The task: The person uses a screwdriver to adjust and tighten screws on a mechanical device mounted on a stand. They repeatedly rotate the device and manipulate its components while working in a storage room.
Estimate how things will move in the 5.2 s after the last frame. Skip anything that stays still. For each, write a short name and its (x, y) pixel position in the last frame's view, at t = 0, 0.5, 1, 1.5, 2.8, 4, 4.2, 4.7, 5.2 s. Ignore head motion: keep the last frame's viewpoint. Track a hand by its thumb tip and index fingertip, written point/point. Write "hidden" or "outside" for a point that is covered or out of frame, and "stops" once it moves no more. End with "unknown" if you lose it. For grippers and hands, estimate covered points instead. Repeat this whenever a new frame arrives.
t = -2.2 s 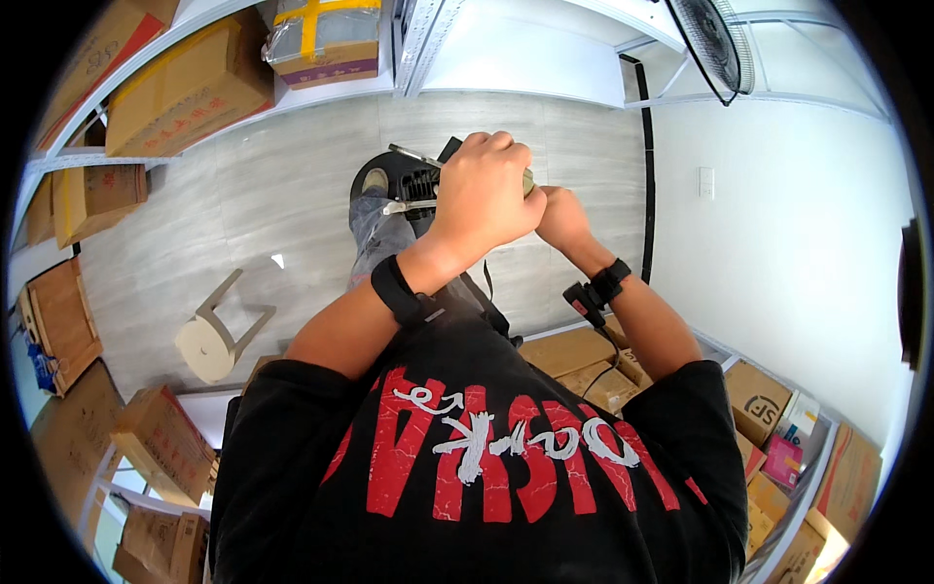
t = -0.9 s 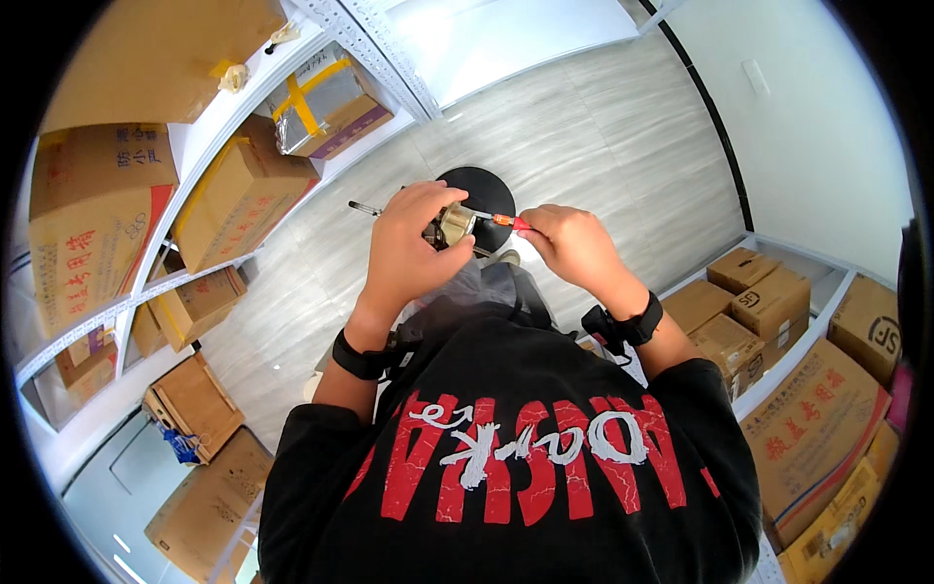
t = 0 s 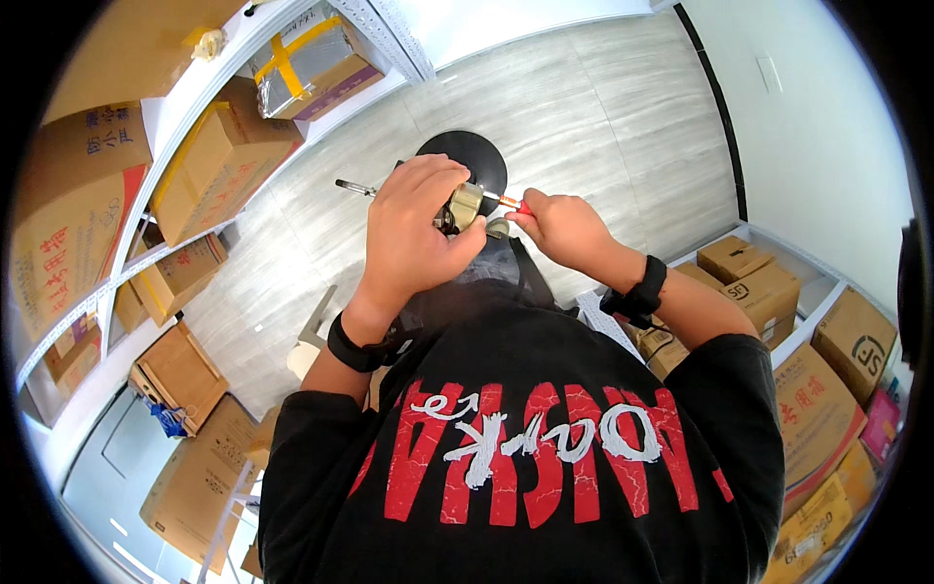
pedestal fan with exposed metal motor: (463, 206) (458, 210) (472, 216) (487, 208) (469, 229) (477, 224) (484, 225) (487, 222) (483, 217)
red and black handled screwdriver: (520, 206) (519, 220) (522, 235) (532, 221) (494, 263) (506, 246) (518, 236) stops
left hand: (470, 218)/(466, 177) (463, 220)/(469, 175) (470, 228)/(483, 179) (493, 243)/(489, 165) (472, 239)/(475, 197) (485, 232)/(480, 192) (494, 229)/(488, 190) stops
right hand: (510, 218)/(535, 215) (502, 233)/(522, 240) (508, 251)/(520, 253) (534, 234)/(534, 211) (503, 290)/(502, 271) (508, 254)/(507, 271) (526, 238)/(521, 261) (525, 246)/(536, 241) (507, 243)/(515, 251)

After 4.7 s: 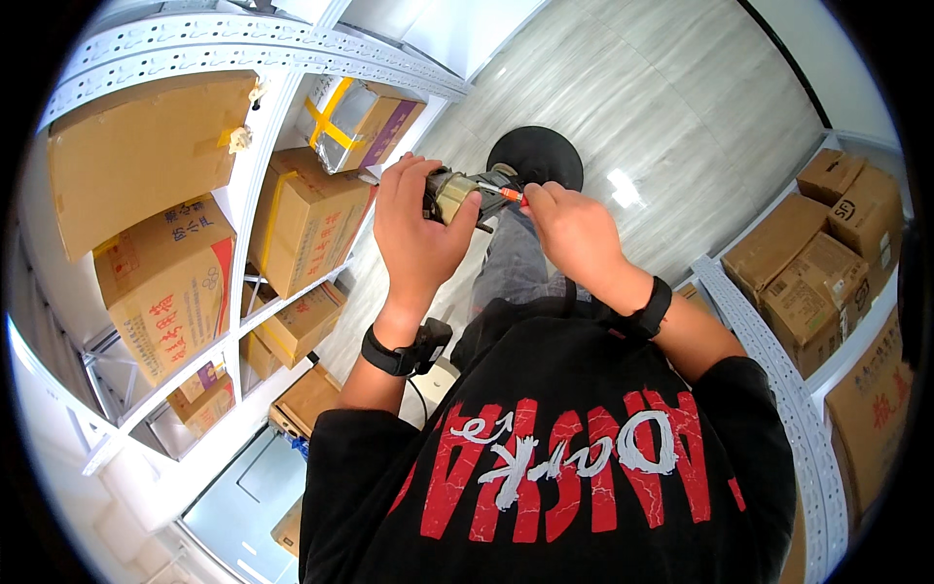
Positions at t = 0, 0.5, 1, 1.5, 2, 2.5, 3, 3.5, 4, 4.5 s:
pedestal fan with exposed metal motor: (454, 196) (453, 193) (454, 186) (446, 191) (450, 173) (451, 175) (455, 177) (461, 186) (468, 185) (468, 197)
red and black handled screwdriver: (517, 197) (517, 203) (526, 200) (541, 256) (527, 218) (517, 213) (518, 212) (515, 218) (514, 218) (528, 215)
left hand: (469, 196)/(441, 168) (468, 196)/(441, 168) (477, 191)/(449, 154) (444, 154)/(417, 151) (441, 121)/(426, 134) (443, 123)/(427, 138) (446, 128)/(429, 143) (457, 136)/(434, 149) (470, 137)/(445, 148) (479, 153)/(454, 148)
right hand: (529, 210)/(539, 201) (509, 212)/(526, 218) (523, 215)/(535, 219) (547, 272)/(539, 252) (544, 235)/(540, 215) (536, 227)/(528, 210) (539, 227)/(530, 211) (533, 231)/(535, 223) (523, 228)/(542, 229) (519, 230)/(554, 227)

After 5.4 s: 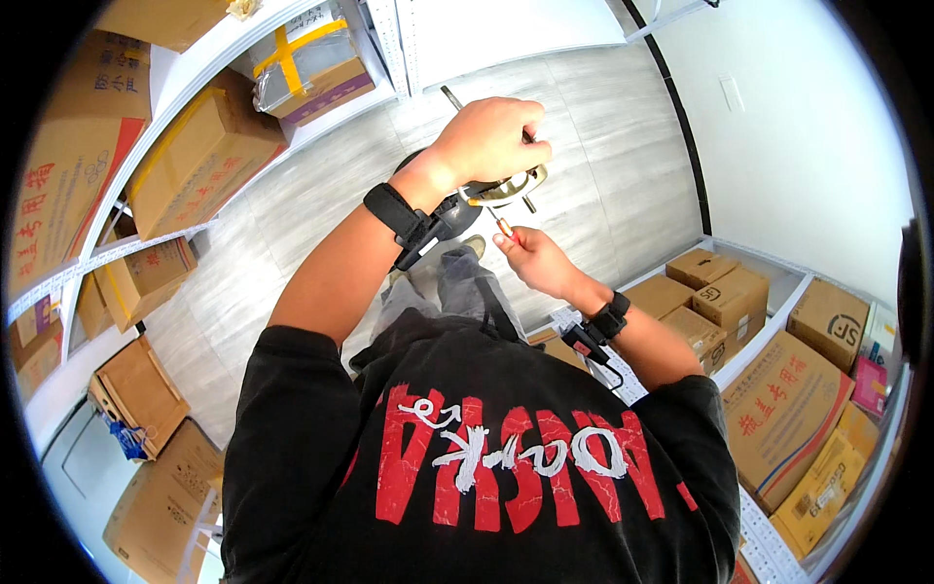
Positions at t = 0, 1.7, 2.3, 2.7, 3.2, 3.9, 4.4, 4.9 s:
pedestal fan with exposed metal motor: (508, 185) (511, 152) stops
red and black handled screwdriver: (505, 229) (523, 219) (549, 213) (541, 216) (528, 209) (533, 211) (527, 213) (510, 188)
left hand: (541, 151)/(520, 136) (504, 190)/(526, 192) (524, 189)/(547, 190) (521, 188)/(548, 193) (512, 187)/(536, 198) (513, 184)/(542, 198) (519, 182)/(528, 215) (524, 179)/(529, 210)
right hand: (493, 236)/(511, 259) (519, 236)/(529, 222) (552, 227)/(555, 212) (537, 225)/(547, 215) (527, 221)/(530, 217) (530, 224)/(535, 218) (522, 216)/(520, 230) (518, 224)/(521, 238)

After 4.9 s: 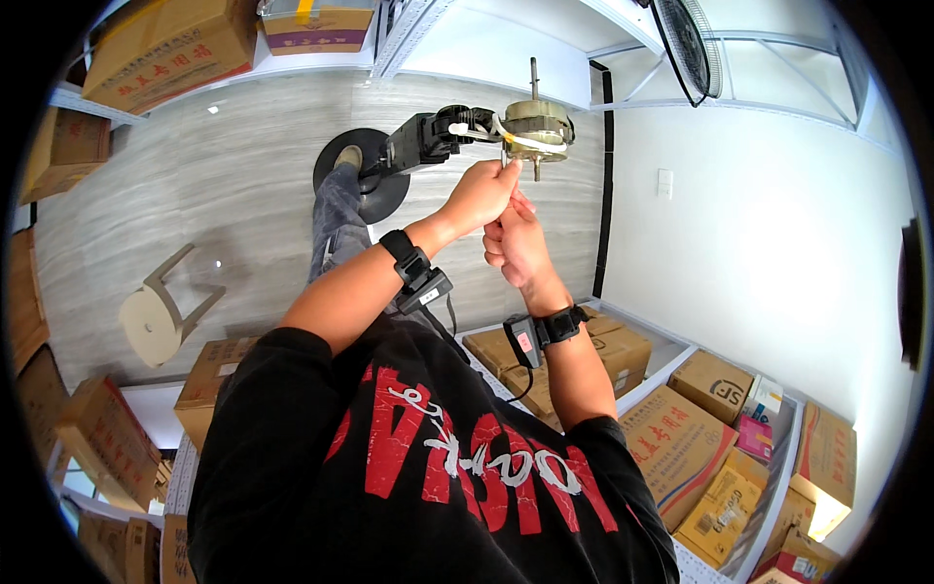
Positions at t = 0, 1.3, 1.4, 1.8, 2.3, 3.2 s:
red and black handled screwdriver: (505, 164) (502, 201) (507, 202) (519, 195) (505, 199) (480, 207)
left hand: (521, 161)/(512, 191) (522, 165)/(516, 176) (524, 163)/(520, 176) (538, 159)/(528, 177) (530, 166)/(519, 173) (510, 165)/(499, 177)
right hand: (497, 200)/(496, 213) (498, 218)/(499, 214) (505, 216)/(514, 211) (515, 202)/(524, 210) (509, 198)/(502, 212) (486, 188)/(481, 214)

